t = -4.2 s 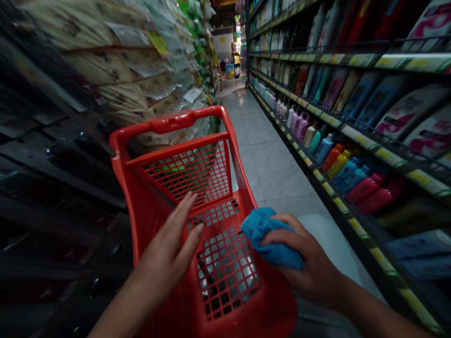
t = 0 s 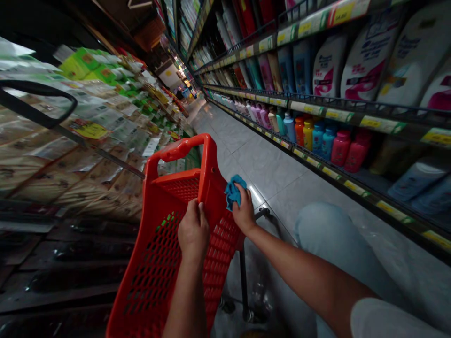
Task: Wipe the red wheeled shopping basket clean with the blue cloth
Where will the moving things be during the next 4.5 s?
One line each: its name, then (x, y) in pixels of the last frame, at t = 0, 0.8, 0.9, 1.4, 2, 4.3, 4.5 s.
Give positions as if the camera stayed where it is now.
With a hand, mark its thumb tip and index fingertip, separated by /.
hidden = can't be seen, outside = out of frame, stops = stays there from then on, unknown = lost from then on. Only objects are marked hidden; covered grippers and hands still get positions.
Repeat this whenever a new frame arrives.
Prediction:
red wheeled shopping basket: (180, 239) (179, 245) (172, 250) (162, 252) (149, 264) (198, 247) (188, 258)
blue cloth: (235, 191) (234, 156) (232, 172) (212, 192) (196, 153) hidden (249, 243)
left hand: (201, 205)/(202, 203) (193, 234)/(197, 239) (190, 233)/(196, 235) (180, 241)/(193, 235) (158, 303)/(183, 289) (202, 269)/(192, 234) (200, 277)/(190, 238)
right hand: (238, 202)/(236, 184) (235, 168)/(225, 149) (233, 181)/(220, 163) (210, 191)/(199, 189) (197, 164)/(192, 163) unknown

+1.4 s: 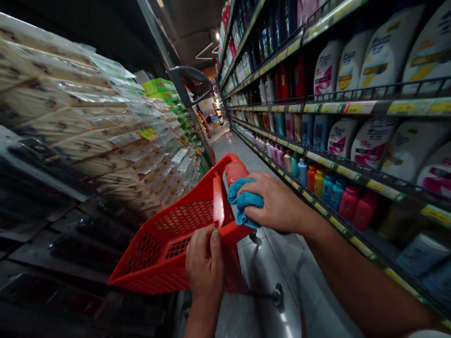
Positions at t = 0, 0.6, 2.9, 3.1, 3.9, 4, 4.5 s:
red wheeled shopping basket: (194, 237) (193, 238) (221, 243) (212, 249) (201, 310) (197, 335) outside
blue cloth: (245, 200) (237, 169) hidden (254, 262) (263, 198) (264, 210) (245, 298)
left hand: (211, 231)/(217, 233) (195, 268)/(210, 268) (228, 256)/(213, 233) (227, 260)/(210, 236) outside/(217, 277) outside/(207, 296) outside
right hand: (244, 199)/(236, 195) (235, 177)/(230, 175) unknown

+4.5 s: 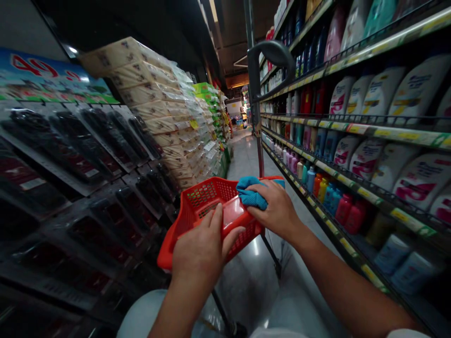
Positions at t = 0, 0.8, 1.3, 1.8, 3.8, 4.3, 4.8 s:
red wheeled shopping basket: (215, 218) (221, 207) (218, 202) (215, 201) (206, 203) (208, 204) (212, 201)
blue cloth: (252, 192) (261, 196) (244, 210) (227, 215) (222, 230) (228, 240) (271, 202)
left hand: (237, 228)/(220, 205) (229, 214)/(221, 194) (219, 219)/(213, 225) (186, 217)/(192, 219) (213, 202)/(208, 208) (215, 204)/(210, 210) (214, 203)/(210, 205)
right hand: (249, 200)/(246, 190) (262, 194)/(266, 190) (244, 210)/(245, 199) (231, 222)/(229, 208) (220, 240)/(223, 227) (229, 240)/(232, 233) (271, 198)/(274, 196)

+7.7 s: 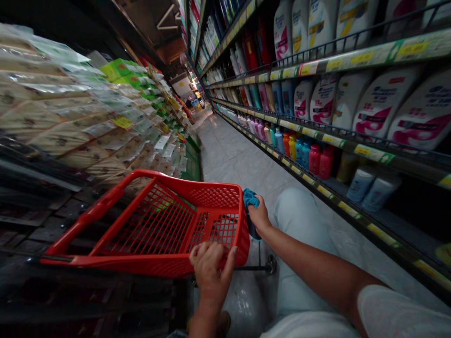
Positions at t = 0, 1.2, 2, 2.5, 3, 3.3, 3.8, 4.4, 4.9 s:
red wheeled shopping basket: (173, 227) (183, 244) (192, 233) (194, 228) (187, 234) (184, 220) (186, 210) (181, 213) (187, 224)
blue cloth: (250, 203) (251, 231) (232, 235) (231, 226) (231, 220) (212, 181) (213, 174) (213, 168) (207, 180)
left hand: (231, 248)/(227, 261) (226, 289)/(227, 298) (231, 272)/(225, 275) (226, 267)/(222, 273) (217, 241)/(218, 243) (212, 198)/(206, 192) (213, 197)/(207, 192) (213, 194)/(210, 189) (149, 232)/(151, 214)
right hand: (249, 206)/(250, 199) (246, 228)/(247, 226) (230, 233)/(229, 220) unknown

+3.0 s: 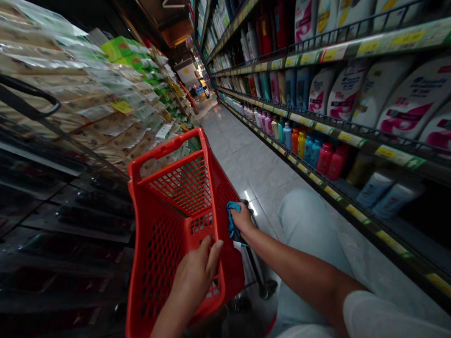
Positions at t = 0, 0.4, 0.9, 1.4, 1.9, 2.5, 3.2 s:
red wheeled shopping basket: (187, 230) (185, 214) (186, 203) (181, 206) (187, 218) (181, 221) (169, 221)
blue cloth: (233, 216) (216, 173) (216, 166) (217, 159) (210, 173) (160, 176) (193, 202)
left hand: (219, 239)/(219, 241) (215, 192)/(209, 185) (216, 192)/(210, 185) (216, 188)/(213, 183) (147, 223)/(150, 205) (158, 232)/(138, 208) (153, 233)/(133, 215)
right hand: (232, 208)/(229, 203) (216, 174)/(214, 166) unknown

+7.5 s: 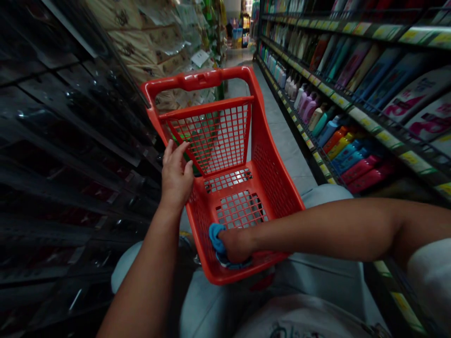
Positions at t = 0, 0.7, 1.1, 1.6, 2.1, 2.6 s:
red wheeled shopping basket: (225, 180) (227, 185) (233, 172) (261, 164) (259, 167) (255, 169)
blue cloth: (219, 241) (276, 235) (286, 168) (284, 191) (273, 192) (273, 194)
left hand: (192, 164)/(190, 144) (191, 167)/(193, 146) (241, 197)/(238, 174) (305, 232)/(287, 214) (286, 246)/(271, 220) (275, 215)/(257, 189)
right hand: (230, 256)/(219, 251) (271, 218)/(271, 215) (299, 191)/(285, 176) (293, 216)/(284, 197) (272, 205)/(265, 194) (272, 195)/(267, 190)

